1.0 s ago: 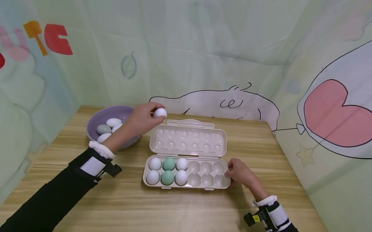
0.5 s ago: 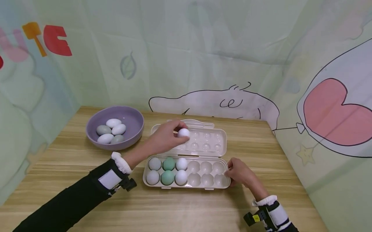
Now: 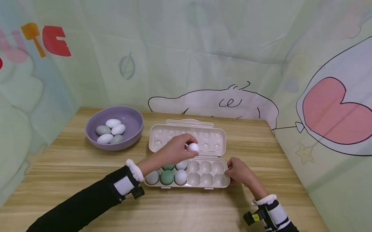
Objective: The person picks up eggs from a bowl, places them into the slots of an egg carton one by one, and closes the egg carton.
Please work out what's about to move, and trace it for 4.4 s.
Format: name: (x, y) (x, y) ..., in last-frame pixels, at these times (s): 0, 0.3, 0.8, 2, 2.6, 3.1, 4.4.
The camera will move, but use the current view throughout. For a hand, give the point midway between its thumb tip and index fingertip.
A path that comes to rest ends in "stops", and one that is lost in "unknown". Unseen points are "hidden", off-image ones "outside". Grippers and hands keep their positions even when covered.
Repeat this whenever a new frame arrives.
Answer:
white egg: (194, 149) (195, 156) (194, 161) (195, 165) stops
left hand: (190, 149) (192, 156) (191, 160) (192, 164) (191, 163) (192, 160) (159, 145)

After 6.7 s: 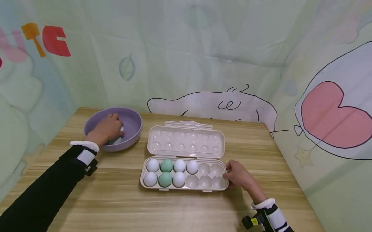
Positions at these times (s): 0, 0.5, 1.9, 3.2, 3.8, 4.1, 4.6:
white egg: (120, 130) (121, 130) (164, 119) (196, 172) (195, 179) stops
left hand: (117, 131) (118, 133) (164, 120) (196, 171) (192, 178) stops

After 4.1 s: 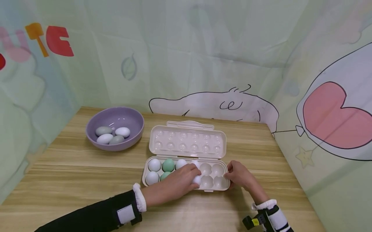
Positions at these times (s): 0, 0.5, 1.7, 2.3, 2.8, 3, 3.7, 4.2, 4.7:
left hand: (193, 178) (191, 178) (190, 170) (177, 158) (159, 143) (152, 137) (132, 125) (123, 124) (124, 126)

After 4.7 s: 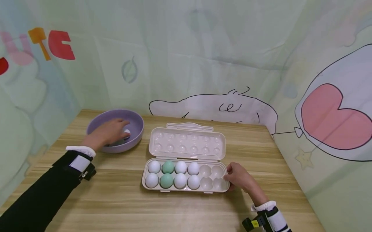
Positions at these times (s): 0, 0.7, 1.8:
white egg: (126, 133) (127, 133) (132, 115)
left hand: (124, 128) (127, 134) (133, 112)

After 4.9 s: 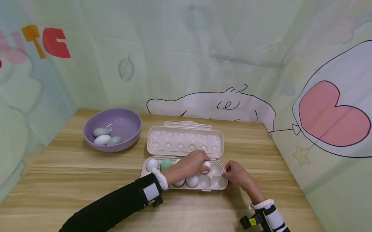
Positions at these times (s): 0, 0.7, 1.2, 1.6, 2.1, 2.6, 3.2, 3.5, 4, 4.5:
left hand: (203, 164) (202, 166) (203, 165) (203, 161) (203, 162) (192, 156) (162, 141) (147, 134) (125, 124) (110, 122)

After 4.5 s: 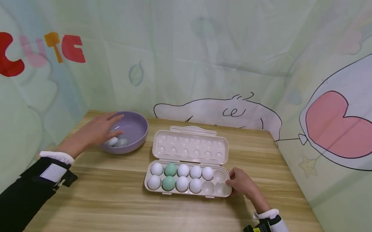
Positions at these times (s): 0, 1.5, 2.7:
gray egg: hidden (112, 133) (129, 112)
left hand: (118, 124) (111, 135) (130, 109)

